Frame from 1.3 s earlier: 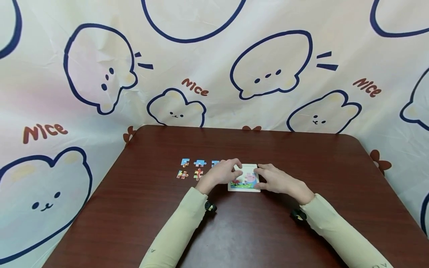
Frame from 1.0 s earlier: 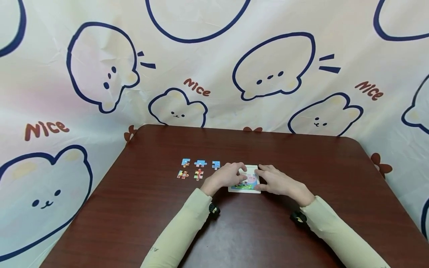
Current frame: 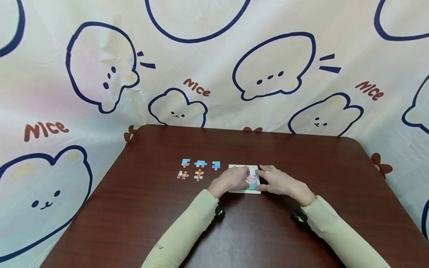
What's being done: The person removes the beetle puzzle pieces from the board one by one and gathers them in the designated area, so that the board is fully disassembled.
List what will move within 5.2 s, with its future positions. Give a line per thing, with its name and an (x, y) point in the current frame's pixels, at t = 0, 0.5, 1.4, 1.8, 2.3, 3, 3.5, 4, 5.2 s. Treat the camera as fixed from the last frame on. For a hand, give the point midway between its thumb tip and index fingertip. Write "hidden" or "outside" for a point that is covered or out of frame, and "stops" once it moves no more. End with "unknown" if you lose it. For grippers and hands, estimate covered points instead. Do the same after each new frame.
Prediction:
pink puzzle piece: (252, 179) (252, 179) (252, 179) (252, 179) (253, 178) (253, 179) (253, 179) (255, 179) (232, 175)
left hand: (245, 181) (246, 179) (246, 175) (245, 176) (246, 177) (247, 178) (245, 177) (249, 179) (228, 171)

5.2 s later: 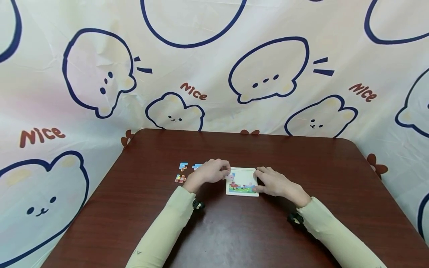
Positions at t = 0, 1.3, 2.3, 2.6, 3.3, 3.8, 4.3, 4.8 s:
pink puzzle piece: (230, 178) (212, 179) hidden hidden hidden hidden hidden hidden
left hand: (225, 174) (207, 176) (219, 175) (226, 176) (226, 182) (229, 185) (230, 189) (231, 188)

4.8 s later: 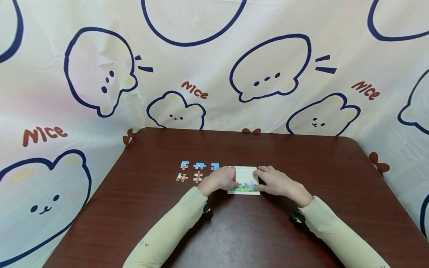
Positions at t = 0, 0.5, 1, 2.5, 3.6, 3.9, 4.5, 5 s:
red and green corner puzzle piece: (234, 188) (233, 188) (234, 188) (225, 182) (188, 186) (178, 186) (176, 192) (177, 193)
left hand: (232, 187) (233, 186) (235, 186) (224, 177) (186, 179) (175, 179) (172, 186) (174, 187)

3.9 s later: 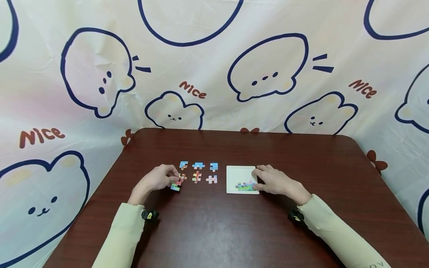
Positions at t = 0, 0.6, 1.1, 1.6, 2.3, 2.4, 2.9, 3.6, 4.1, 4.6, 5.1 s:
left hand: (173, 180) (171, 186) (173, 187) (174, 183) (193, 173) (195, 171) (210, 173) (230, 180) (236, 185) stops

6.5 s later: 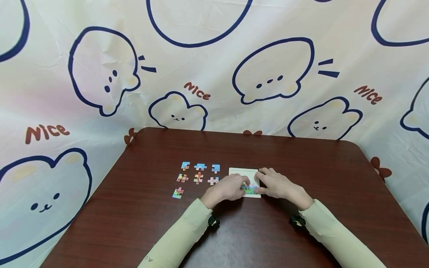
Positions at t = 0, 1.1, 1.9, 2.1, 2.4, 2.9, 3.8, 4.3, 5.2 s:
green and purple edge puzzle piece: (245, 189) (235, 184) (215, 188) (209, 189) (202, 190) (198, 194) stops
left hand: (242, 188) (231, 181) (211, 184) (204, 186) (197, 187) (192, 192) (202, 183) (216, 181) (241, 184)

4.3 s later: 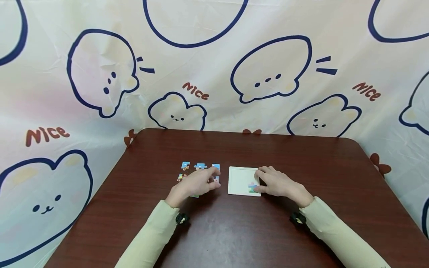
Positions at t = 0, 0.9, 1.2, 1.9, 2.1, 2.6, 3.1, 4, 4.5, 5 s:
blue and green corner puzzle piece: (253, 188) (253, 188) (253, 188) (253, 188) (253, 188) (254, 189) (254, 188) (234, 186) (221, 191) (214, 194)
left hand: (215, 180) (241, 183) (245, 184) (248, 187) (248, 187) (246, 183) (247, 181) (229, 180) (217, 185) (209, 189)

